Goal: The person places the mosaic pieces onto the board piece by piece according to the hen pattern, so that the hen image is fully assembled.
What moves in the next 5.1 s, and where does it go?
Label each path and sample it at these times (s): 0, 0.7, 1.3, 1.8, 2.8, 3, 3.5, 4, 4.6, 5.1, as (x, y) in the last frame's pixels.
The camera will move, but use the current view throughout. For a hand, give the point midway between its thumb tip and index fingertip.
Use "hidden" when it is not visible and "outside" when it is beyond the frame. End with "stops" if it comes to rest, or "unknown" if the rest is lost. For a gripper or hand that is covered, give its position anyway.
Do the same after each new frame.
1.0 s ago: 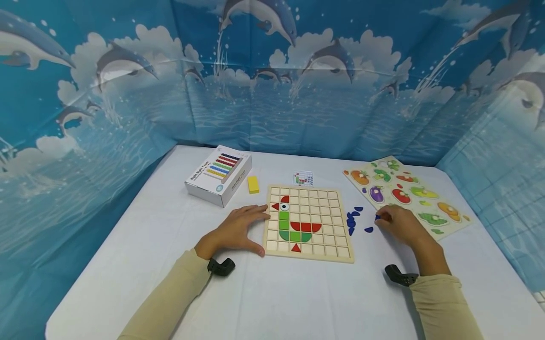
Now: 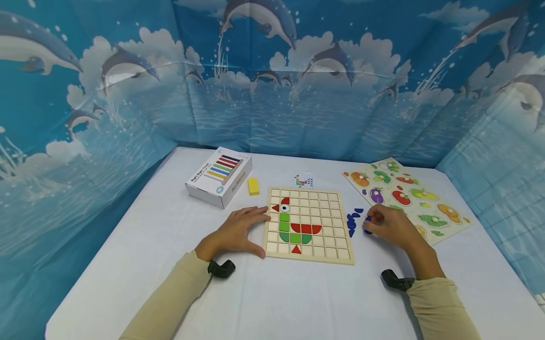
blue semicircle mosaic piece: (369, 218) (335, 219) (320, 220) stops
right hand: (374, 221) (340, 222) (326, 223) (326, 220) (330, 216) (343, 211) (369, 210) stops

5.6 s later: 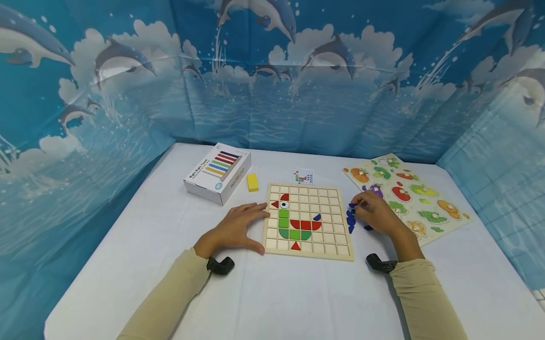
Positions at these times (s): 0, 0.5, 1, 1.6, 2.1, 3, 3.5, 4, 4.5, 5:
blue semicircle mosaic piece: (353, 205) (339, 203) (328, 207) stops
right hand: (363, 206) (349, 204) (337, 208) (336, 209) (335, 208) (342, 200) (363, 204) (364, 209) stops

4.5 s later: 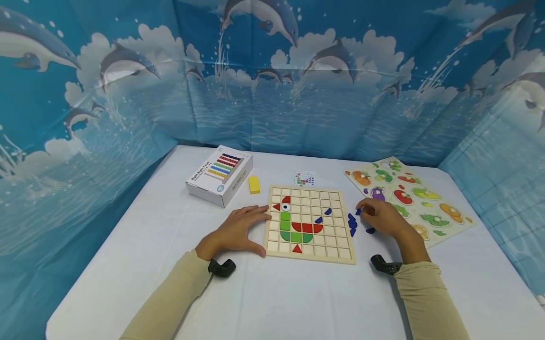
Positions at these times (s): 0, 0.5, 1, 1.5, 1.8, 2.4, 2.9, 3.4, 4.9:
blue semicircle mosaic piece: (359, 212) (358, 212) (357, 213) (349, 212) (336, 216) (328, 221) stops
right hand: (367, 212) (366, 213) (366, 214) (357, 213) (344, 217) (336, 221) (336, 221) (345, 219) (378, 233)

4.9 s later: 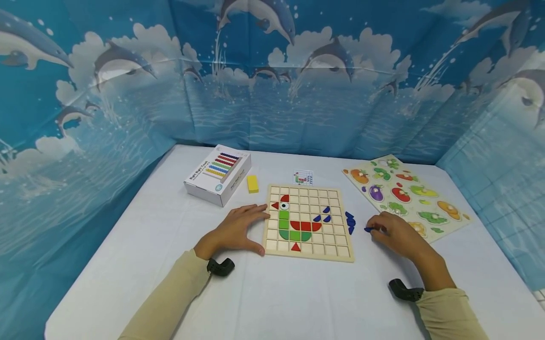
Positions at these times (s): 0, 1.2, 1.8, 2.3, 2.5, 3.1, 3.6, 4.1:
blue semicircle mosaic piece: (369, 229) (338, 224) (329, 227) stops
right hand: (376, 231) (347, 225) (337, 228) (337, 229) (337, 229) (336, 230) (343, 222) (361, 220)

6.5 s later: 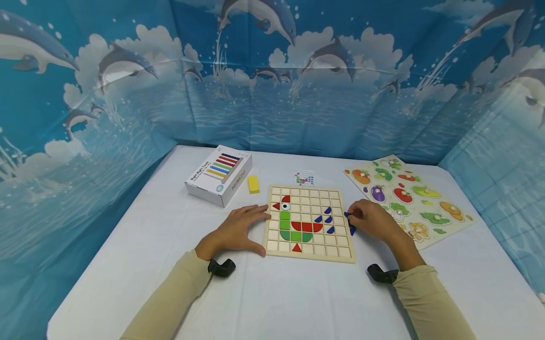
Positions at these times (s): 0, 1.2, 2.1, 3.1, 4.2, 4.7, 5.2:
blue semicircle mosaic piece: (347, 214) (336, 211) stops

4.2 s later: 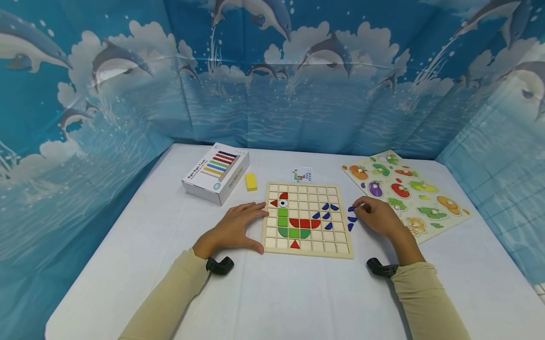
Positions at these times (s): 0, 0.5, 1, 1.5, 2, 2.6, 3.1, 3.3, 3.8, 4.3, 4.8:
blue semicircle mosaic piece: (351, 209) (351, 210) (351, 208) (351, 208) (347, 210) (338, 215) stops
right hand: (363, 208) (362, 209) (362, 211) (362, 211) (358, 211) (349, 216) (347, 218) (347, 217) (349, 216) (363, 222) (366, 223)

